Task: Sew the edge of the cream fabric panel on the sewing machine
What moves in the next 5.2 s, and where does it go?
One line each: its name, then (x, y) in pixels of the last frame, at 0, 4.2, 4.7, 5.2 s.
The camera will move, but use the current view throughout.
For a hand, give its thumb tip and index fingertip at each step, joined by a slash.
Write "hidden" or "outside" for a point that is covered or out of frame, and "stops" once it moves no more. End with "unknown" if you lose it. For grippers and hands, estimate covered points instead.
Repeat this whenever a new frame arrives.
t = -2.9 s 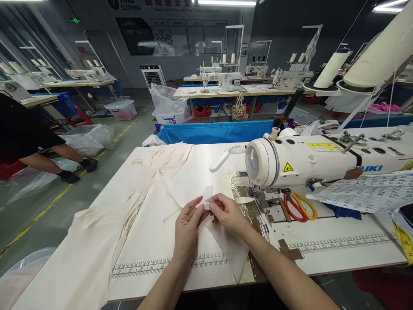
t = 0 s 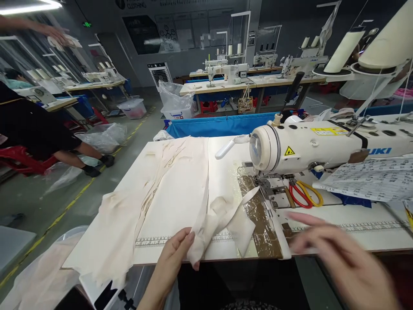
red and yellow handled scissors: (302, 193) (294, 193) (307, 193) (256, 226)
left hand: (196, 232)/(202, 236) (166, 202)/(164, 213) unknown
right hand: (311, 238)/(304, 243) (299, 197)/(299, 196) (302, 193)/(307, 191) (258, 231)/(260, 225)

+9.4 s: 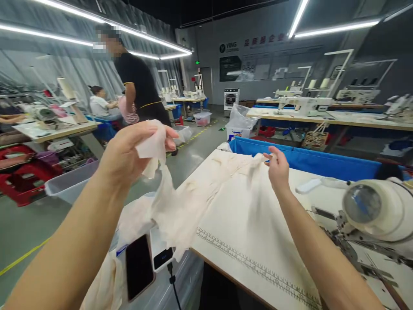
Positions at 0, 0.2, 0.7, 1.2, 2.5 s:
cream fabric panel: (171, 198) (174, 186) hidden hidden hidden
narrow cream binding strip: (258, 168) (253, 186) (281, 211) (283, 203) hidden
left hand: (162, 129)/(178, 136) (194, 127)/(205, 139) (279, 203)/(268, 211) unknown
right hand: (256, 161)/(252, 152) (263, 174)/(258, 166) (293, 224)/(290, 212) (303, 249)/(294, 245) outside

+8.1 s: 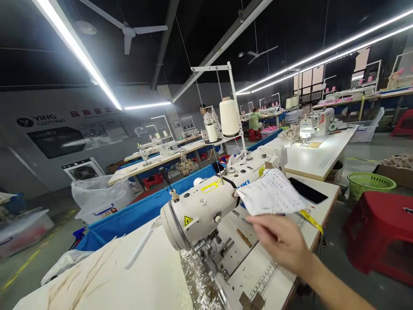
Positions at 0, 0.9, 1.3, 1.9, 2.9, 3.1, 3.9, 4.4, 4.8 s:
bobbin wound with thread: hidden (230, 170) hidden hidden outside outside outside outside outside
right hand: (255, 225)/(246, 223) (231, 170)/(233, 172) (233, 146)/(232, 150) outside outside outside outside (202, 281)/(202, 294) (206, 298)/outside

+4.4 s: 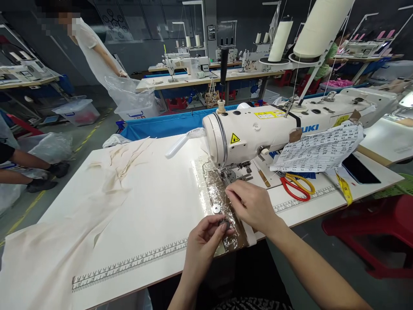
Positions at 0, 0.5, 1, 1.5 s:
metal bobbin case: (225, 225) (216, 226) (203, 220) (198, 226)
bobbin wound with thread: (225, 225) (216, 226) hidden hidden
left hand: (227, 223)/(225, 218) (217, 222)/(217, 219) (207, 224)/(202, 211) (199, 224)/(198, 219)
right hand: (230, 190)/(227, 197) (236, 202)/(237, 212) (215, 232)/(213, 241) (231, 216)/(227, 222)

